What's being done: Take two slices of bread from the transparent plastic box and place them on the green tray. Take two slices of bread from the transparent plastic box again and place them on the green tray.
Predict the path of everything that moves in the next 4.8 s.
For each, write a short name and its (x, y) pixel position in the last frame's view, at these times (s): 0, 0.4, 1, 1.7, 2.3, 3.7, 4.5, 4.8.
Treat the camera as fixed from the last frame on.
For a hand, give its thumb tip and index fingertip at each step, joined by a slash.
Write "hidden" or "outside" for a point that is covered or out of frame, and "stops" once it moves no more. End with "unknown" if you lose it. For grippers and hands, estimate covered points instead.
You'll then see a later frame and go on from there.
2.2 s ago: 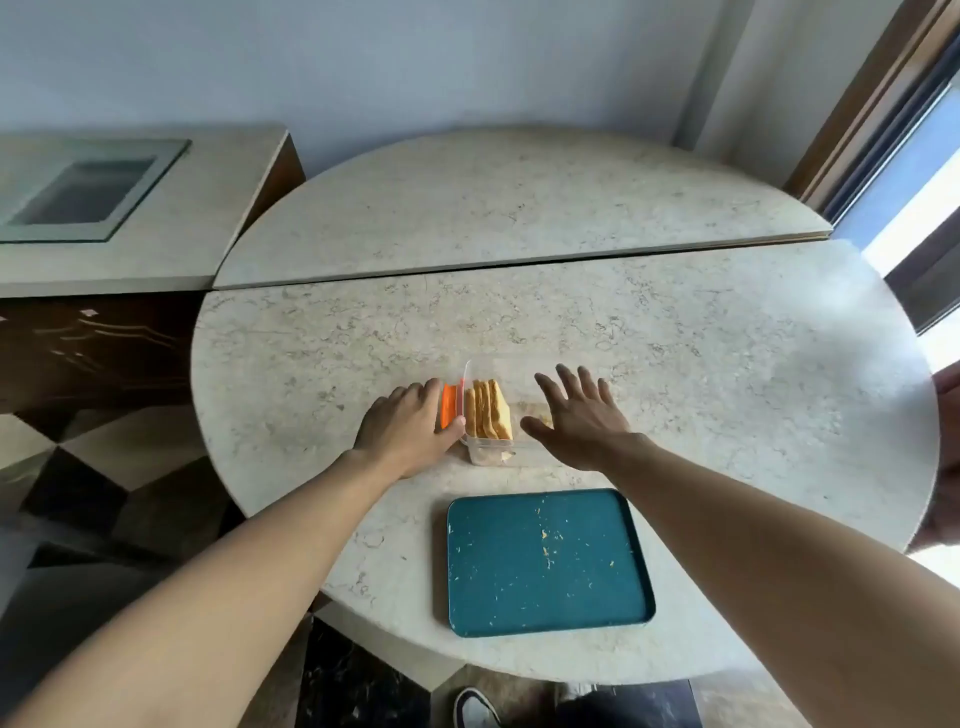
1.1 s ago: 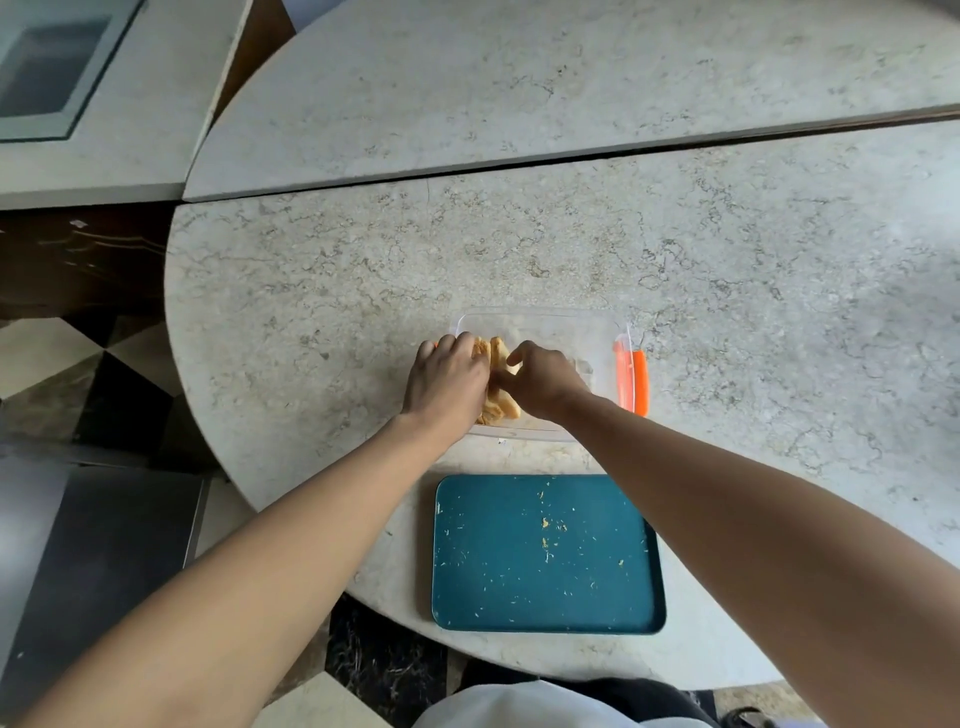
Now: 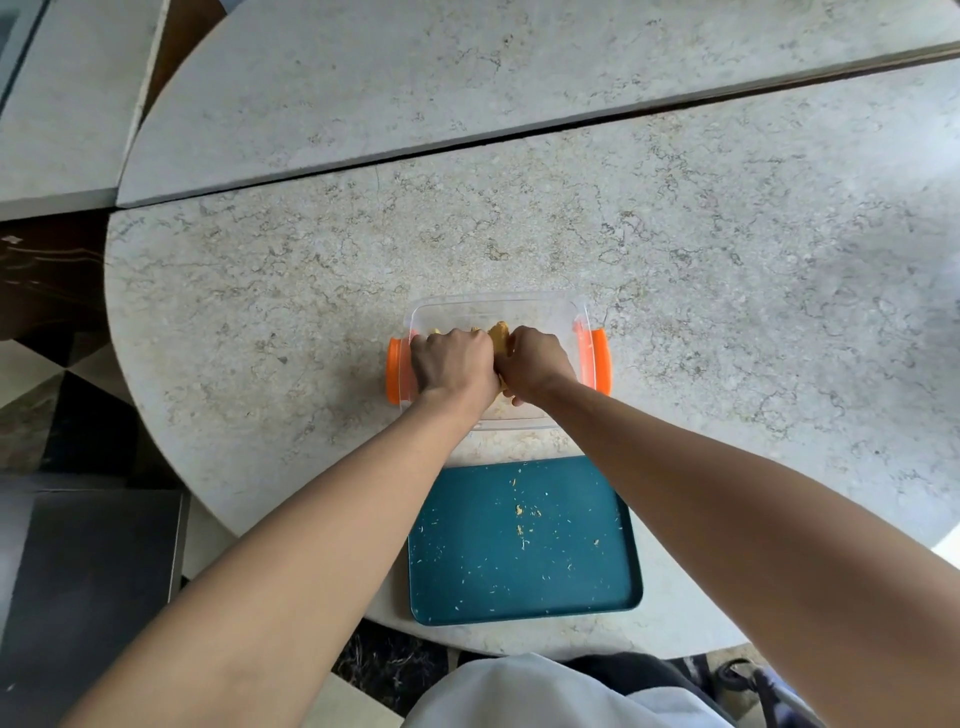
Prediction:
slice of bread: (502, 354) (506, 350) (563, 468) (583, 554) (575, 557) (584, 561) stops
slice of bread: (475, 351) (464, 340) (426, 466) (467, 560) (472, 555) (466, 570) stops
slice of bread: (446, 361) (446, 361) (446, 361) (446, 361) (446, 361) (446, 350) (488, 363) (503, 347)
slice of bread: (426, 373) (426, 373) (426, 373) (426, 373) (426, 373) hidden hidden (459, 335)
left hand: (484, 359)/(474, 358) (463, 352)/(445, 368) (391, 493)/(402, 494) (440, 582)/(438, 587) (470, 559)/(483, 500) (440, 386)/(450, 355) (452, 381)/(451, 333) (448, 357)/(444, 311)
right hand: (509, 358)/(508, 366) (524, 347)/(525, 347) (591, 468)/(584, 469) (608, 557)/(617, 550) (582, 549)/(548, 500) (435, 368)/(460, 353) (498, 367)/(498, 359) (514, 349)/(520, 339)

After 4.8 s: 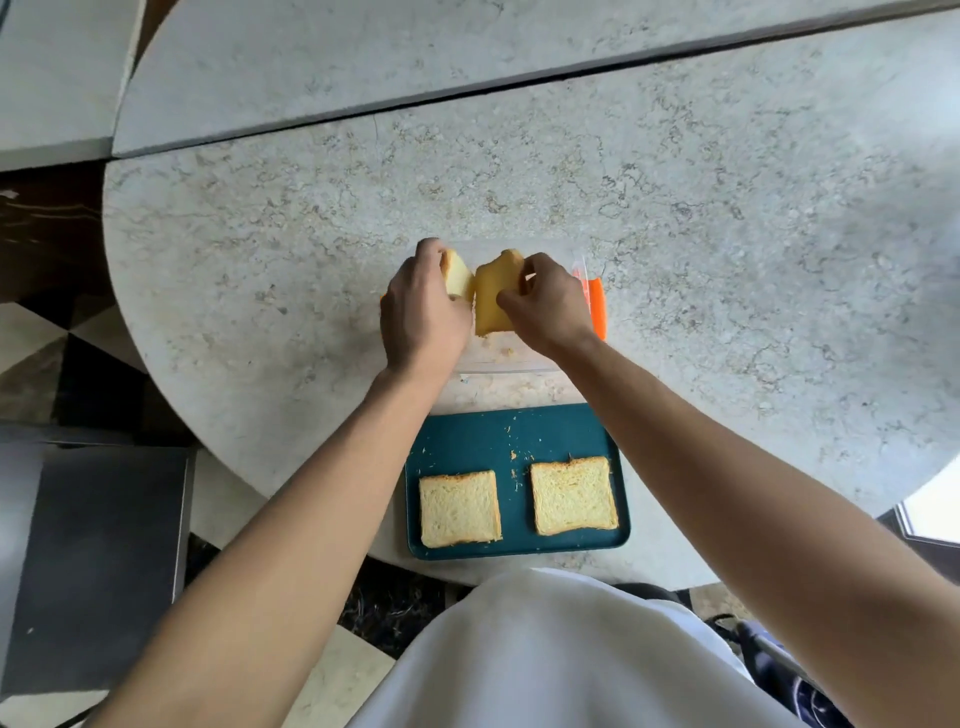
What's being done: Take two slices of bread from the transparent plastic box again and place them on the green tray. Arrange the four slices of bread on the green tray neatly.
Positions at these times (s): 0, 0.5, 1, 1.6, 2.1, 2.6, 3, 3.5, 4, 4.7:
slice of bread: (499, 293) (563, 430) (565, 449) stops
slice of bread: (456, 276) (417, 449) (456, 467) (462, 467) (456, 476) (455, 451) (453, 453) (452, 459) (452, 459) (443, 452)
left hand: (444, 297)/(441, 251) (393, 468)/(366, 426) (440, 478)/(416, 446) (442, 462)/(430, 437) (441, 432)/(434, 423) (427, 465)/(422, 450) (424, 485)/(413, 457) (425, 516)/(415, 477) (418, 509)/(404, 477) (415, 485)/(405, 448)
right hand: (511, 292)/(517, 282) (592, 440)/(582, 428) (585, 457)/(578, 452) (569, 438)/(579, 422) (471, 462)/(478, 446) (466, 469)/(465, 460) (483, 470)/(500, 443) (494, 502)/(509, 523) (500, 494)/(509, 498) (473, 460)/(485, 449)

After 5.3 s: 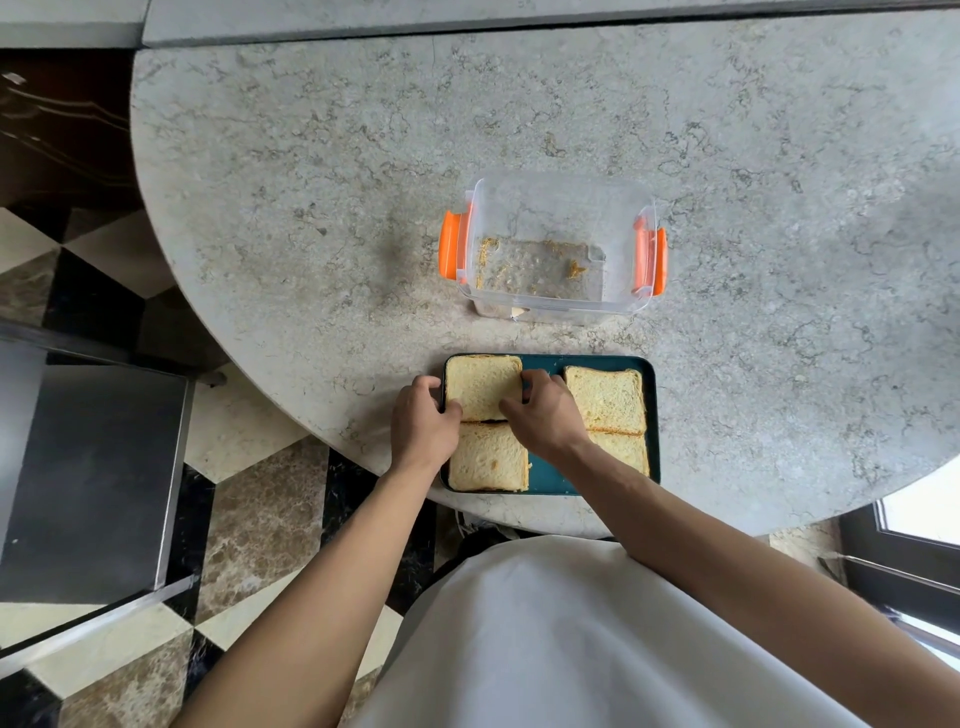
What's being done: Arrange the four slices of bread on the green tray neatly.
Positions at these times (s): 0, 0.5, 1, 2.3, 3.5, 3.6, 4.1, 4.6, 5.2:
left hand: (458, 398)/(440, 384) (446, 411)/(442, 394) (450, 456)/(441, 427) (552, 419)/(553, 396) (576, 424)/(567, 388) (574, 429)/(565, 395) (566, 450)/(565, 417) (580, 437)/(572, 415) (577, 421)/(569, 398)
right hand: (506, 398)/(524, 374) (517, 409)/(526, 402) (519, 459)/(526, 442) (662, 438)/(661, 419) (660, 427)/(656, 407) (660, 438)/(655, 412) (650, 467)/(658, 487) (654, 445)/(650, 441) (651, 438)/(645, 426)

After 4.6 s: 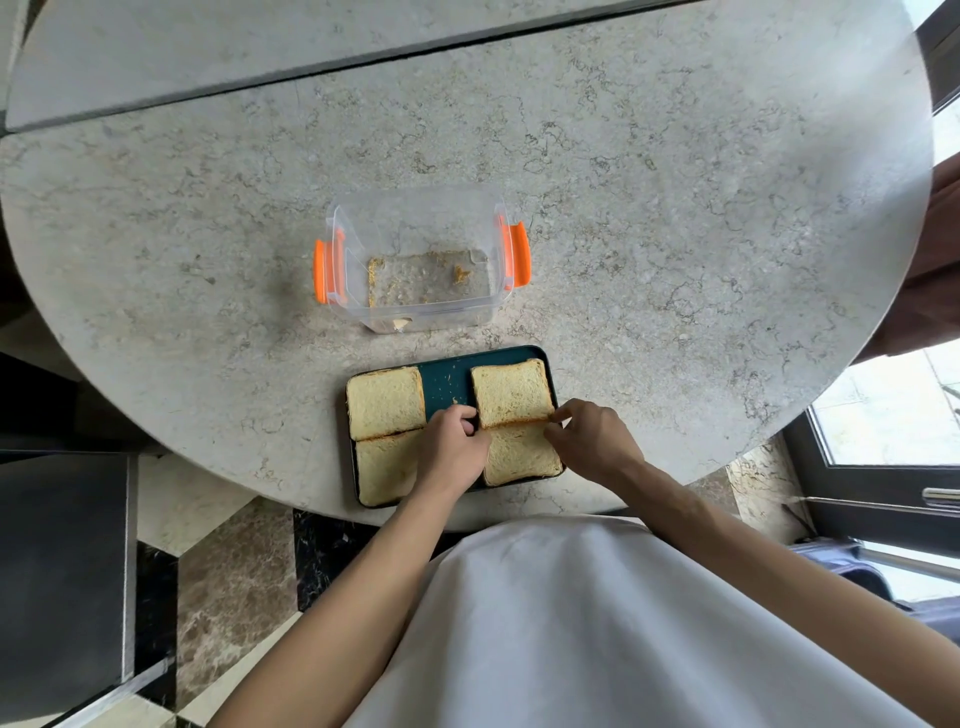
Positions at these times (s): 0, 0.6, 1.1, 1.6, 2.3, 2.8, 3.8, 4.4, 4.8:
left hand: (484, 431)/(476, 412) (478, 417)/(472, 396) (481, 436)/(476, 411) (485, 439)/(476, 412) (479, 433)/(468, 408) (479, 428)/(469, 398) (466, 394)/(466, 363) (428, 445)/(419, 412) (435, 442)/(422, 405)
right hand: (552, 424)/(553, 421) (548, 418)/(547, 408) (547, 428)/(543, 415) (546, 435)/(540, 411) (543, 437)/(534, 398) (534, 440)/(525, 402) (508, 419)/(500, 371) (481, 434)/(477, 392) (482, 428)/(477, 384)

